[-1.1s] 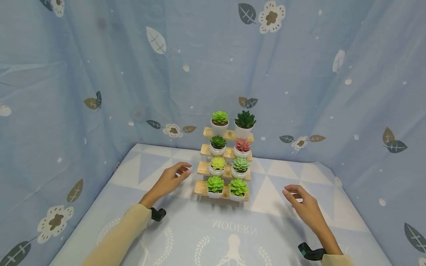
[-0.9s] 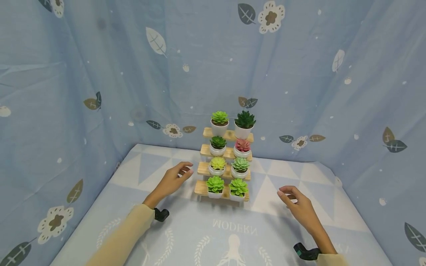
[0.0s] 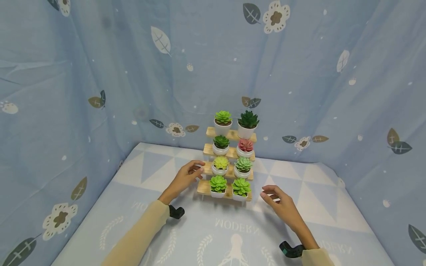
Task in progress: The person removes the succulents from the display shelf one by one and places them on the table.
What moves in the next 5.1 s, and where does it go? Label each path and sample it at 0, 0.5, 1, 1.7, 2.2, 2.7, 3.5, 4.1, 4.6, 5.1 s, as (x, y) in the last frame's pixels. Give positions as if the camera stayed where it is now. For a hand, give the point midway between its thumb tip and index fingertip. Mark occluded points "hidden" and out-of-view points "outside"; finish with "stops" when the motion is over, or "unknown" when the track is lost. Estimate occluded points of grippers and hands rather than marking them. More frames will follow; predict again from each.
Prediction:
green succulent in square white pot: (241, 189) (241, 189) (241, 189) (240, 189) (239, 189) (248, 189) (264, 185) (271, 179) (272, 174) (271, 172)
right hand: (260, 191) (254, 190) (246, 189) (241, 189) (241, 190) (248, 191) (264, 186) (272, 180) (273, 174) (273, 172)

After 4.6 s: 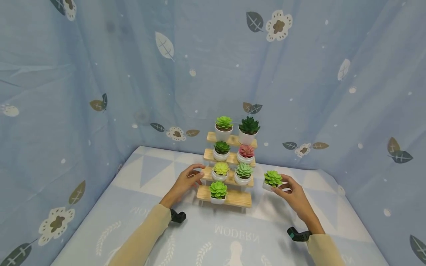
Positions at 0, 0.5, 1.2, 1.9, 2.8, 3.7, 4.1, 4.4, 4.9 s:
right hand: (274, 180) (273, 178) (272, 174) (272, 174) (275, 174) (273, 171) (264, 176) (256, 183) (246, 192)

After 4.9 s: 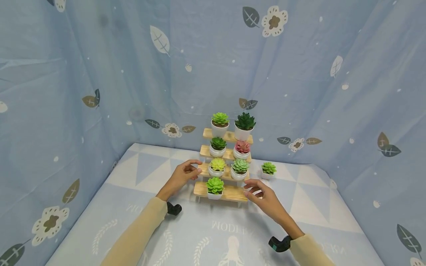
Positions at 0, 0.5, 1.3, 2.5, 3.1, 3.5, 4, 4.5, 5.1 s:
green succulent in square white pot: (215, 188) (215, 188) (215, 188) (215, 189) (216, 189) (219, 190) (222, 190) (227, 190) (236, 188)
right hand: (242, 188) (231, 190) (218, 188) (216, 189) (217, 189) (220, 191) (223, 191) (227, 190) (237, 189)

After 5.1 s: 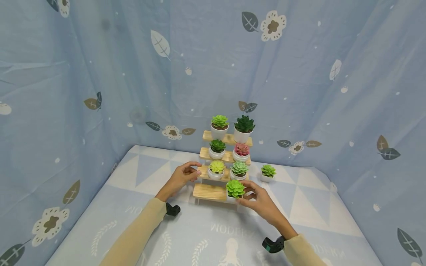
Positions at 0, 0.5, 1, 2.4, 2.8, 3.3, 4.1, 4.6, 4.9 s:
green succulent in square white pot: (235, 191) (243, 190) (251, 190) (271, 185) (274, 183) (278, 183) (286, 181) stops
right hand: (236, 191) (244, 190) (251, 190) (272, 184) (275, 183) (279, 182) (287, 181) stops

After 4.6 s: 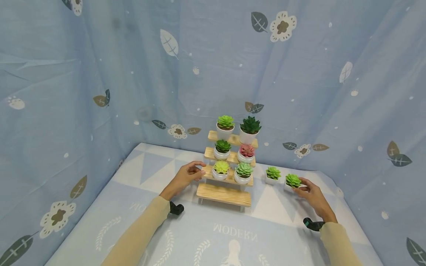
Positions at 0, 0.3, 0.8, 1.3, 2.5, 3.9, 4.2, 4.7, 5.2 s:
right hand: (294, 182) (293, 182) (294, 180) (294, 179) (282, 167) (251, 173) (248, 174) (246, 174) (244, 173)

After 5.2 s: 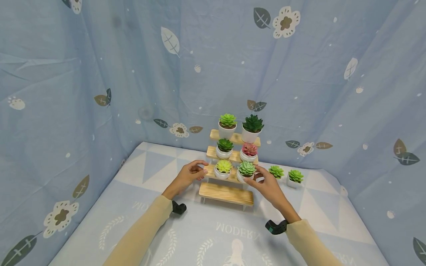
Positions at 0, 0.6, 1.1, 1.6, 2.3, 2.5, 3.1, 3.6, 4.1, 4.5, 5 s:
pale mint succulent in round white pot: (246, 172) (246, 172) (246, 172) (246, 173) (251, 174) (252, 174) (258, 176) (264, 178) (271, 181) (275, 183) (279, 186)
right hand: (247, 172) (244, 172) (244, 172) (245, 172) (249, 173) (250, 174) (257, 176) (263, 176) (270, 180) (273, 182) (277, 184)

